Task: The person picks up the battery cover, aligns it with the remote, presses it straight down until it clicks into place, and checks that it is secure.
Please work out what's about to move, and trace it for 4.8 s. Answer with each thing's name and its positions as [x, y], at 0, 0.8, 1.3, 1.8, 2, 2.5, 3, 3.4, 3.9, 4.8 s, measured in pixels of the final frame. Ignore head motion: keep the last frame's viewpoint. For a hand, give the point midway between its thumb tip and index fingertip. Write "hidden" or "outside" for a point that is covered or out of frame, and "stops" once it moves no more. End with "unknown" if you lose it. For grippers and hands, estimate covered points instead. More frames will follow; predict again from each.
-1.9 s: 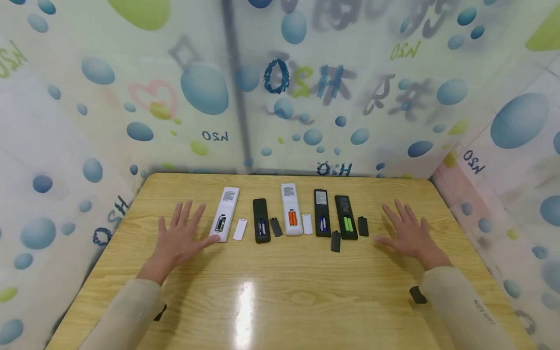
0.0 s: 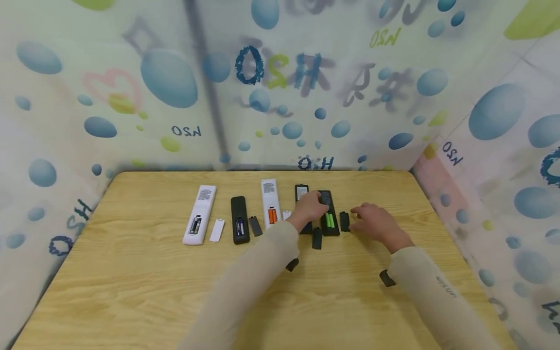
black battery cover: [345, 222] [344, 221] [346, 222] [348, 223] [353, 221] [355, 222] [344, 230] [339, 231] stops
left hand: [319, 200] [321, 198] [323, 197] [321, 195] [324, 192] [326, 189] [328, 200] stops
right hand: [347, 220] [340, 220] [341, 220] [346, 216] [350, 213] [351, 215] [339, 224] [335, 225] stops

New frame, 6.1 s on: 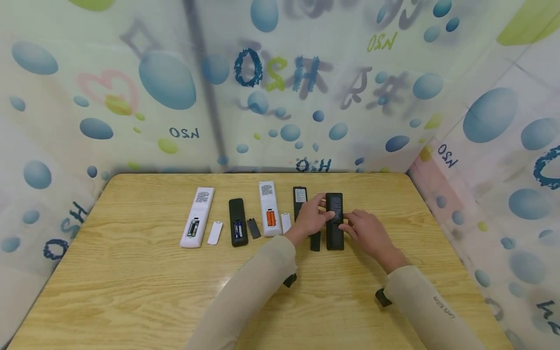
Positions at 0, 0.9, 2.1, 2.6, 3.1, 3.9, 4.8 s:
black remote with green batteries: [334, 221] [335, 222] [338, 226] [344, 229] [350, 233] [350, 238] [346, 221]
left hand: [327, 203] [327, 203] [329, 206] [334, 210] [339, 216] [337, 222] [299, 191]
right hand: [337, 223] [335, 225] [339, 229] [344, 230] [351, 233] [355, 222] [325, 227]

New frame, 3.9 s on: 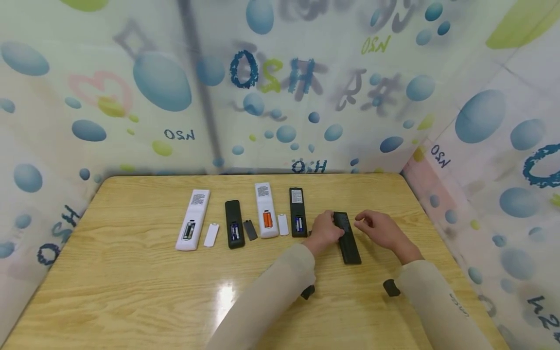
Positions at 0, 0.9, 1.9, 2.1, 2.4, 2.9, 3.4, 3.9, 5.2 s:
black remote with green batteries: [347, 238] [348, 254] stops
black remote with white label: [297, 212] [297, 212] [299, 213] [299, 213] [298, 213] [302, 213] [306, 208] [308, 216] [309, 222]
black battery cover: [312, 243] [312, 243] [312, 241] [312, 242] [313, 243] [317, 245] [322, 237] [325, 240] [312, 236]
left hand: [333, 222] [295, 192] [294, 198] [294, 199] [294, 199] [297, 198] [299, 192] [300, 199] [301, 204]
right hand: [351, 222] [322, 228] [306, 238] [306, 239] [306, 239] [311, 239] [317, 231] [319, 233] [308, 229]

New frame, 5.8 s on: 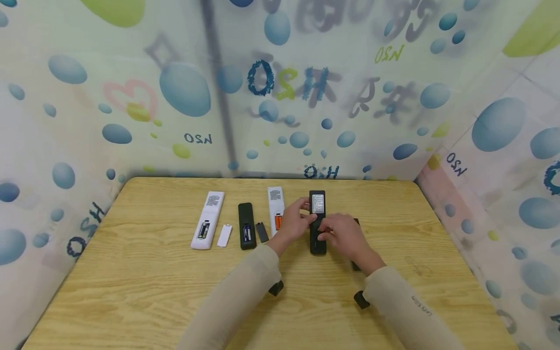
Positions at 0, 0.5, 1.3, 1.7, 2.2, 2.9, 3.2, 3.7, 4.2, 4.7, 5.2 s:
right hand: [314, 235] [316, 235] [315, 237] [316, 237] [321, 232] [319, 230] [319, 230] [316, 231] [317, 231] [317, 233] [331, 225]

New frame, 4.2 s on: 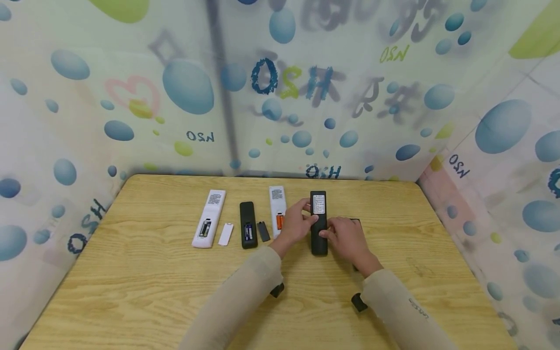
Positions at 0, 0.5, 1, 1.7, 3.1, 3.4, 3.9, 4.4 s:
black remote with white label: [319, 223] [319, 224] [327, 227] [334, 239] [331, 247] stops
left hand: [311, 208] [311, 207] [319, 211] [325, 223] [315, 223] [301, 211] [278, 199] [271, 196]
right hand: [319, 231] [319, 233] [333, 225] [345, 225] [336, 226] [327, 227] [311, 229] [302, 226]

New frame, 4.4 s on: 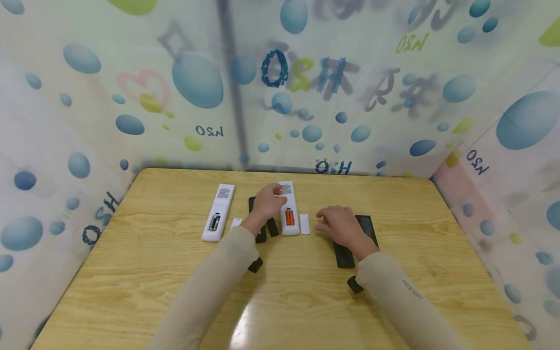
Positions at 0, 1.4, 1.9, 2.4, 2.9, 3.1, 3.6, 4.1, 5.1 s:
white remote with orange batteries: [289, 208] [289, 208] [290, 207] [291, 207] [293, 200] [295, 202] [304, 215] [313, 222] [315, 225]
white battery cover: [304, 225] [304, 224] [304, 224] [306, 227] [310, 224] [313, 225] [325, 230] [335, 233] [335, 239]
left hand: [280, 192] [281, 193] [282, 193] [282, 192] [283, 182] [286, 184] [296, 195] [304, 201] [306, 204]
right hand: [311, 223] [299, 220] [298, 222] [301, 220] [305, 216] [308, 217] [319, 222] [329, 225] [329, 231]

